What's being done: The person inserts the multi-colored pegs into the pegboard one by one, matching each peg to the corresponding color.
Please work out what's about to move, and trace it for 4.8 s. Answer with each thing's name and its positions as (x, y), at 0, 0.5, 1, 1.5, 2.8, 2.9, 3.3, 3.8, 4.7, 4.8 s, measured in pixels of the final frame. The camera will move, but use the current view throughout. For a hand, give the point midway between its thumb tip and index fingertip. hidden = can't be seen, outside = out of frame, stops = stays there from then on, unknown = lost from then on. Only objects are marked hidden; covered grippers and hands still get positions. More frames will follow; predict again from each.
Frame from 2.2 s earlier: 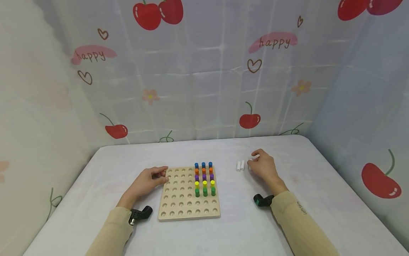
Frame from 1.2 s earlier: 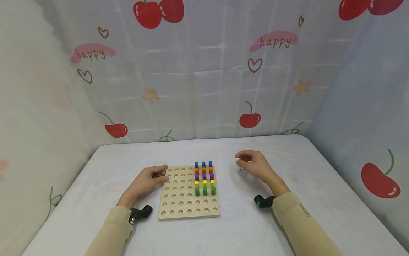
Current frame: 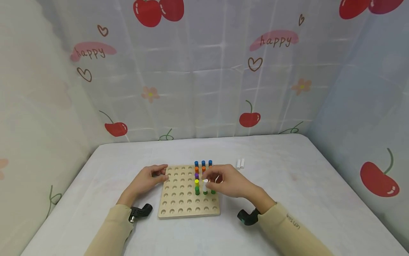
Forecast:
white peg: (205, 183) (198, 194) (197, 198) stops
right hand: (206, 184) (199, 194) (198, 198) (198, 198) (220, 168) (222, 167) (230, 163) (242, 157) (244, 159) (244, 159)

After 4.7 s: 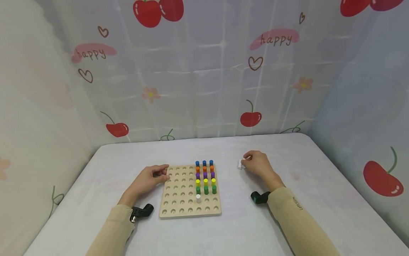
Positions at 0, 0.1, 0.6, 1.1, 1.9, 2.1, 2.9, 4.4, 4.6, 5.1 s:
white peg: (243, 163) (244, 163) (244, 163) (245, 161) (245, 158) (245, 156) (225, 162) (207, 195) stops
right hand: (246, 159) (245, 159) (245, 160) (247, 161) (247, 158) (245, 156) (224, 164) (207, 196) stops

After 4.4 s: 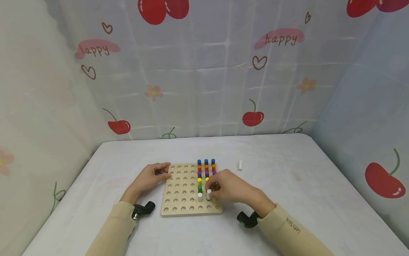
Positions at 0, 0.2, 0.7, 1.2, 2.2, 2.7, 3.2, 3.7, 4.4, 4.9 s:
white peg: (240, 165) (240, 165) (240, 165) hidden hidden (240, 164) (239, 163) (237, 162) (225, 165) (221, 180)
right hand: (209, 195) (209, 197) (210, 195) (218, 180) (237, 160) (239, 162) (240, 164) (238, 162) (225, 167) (221, 182)

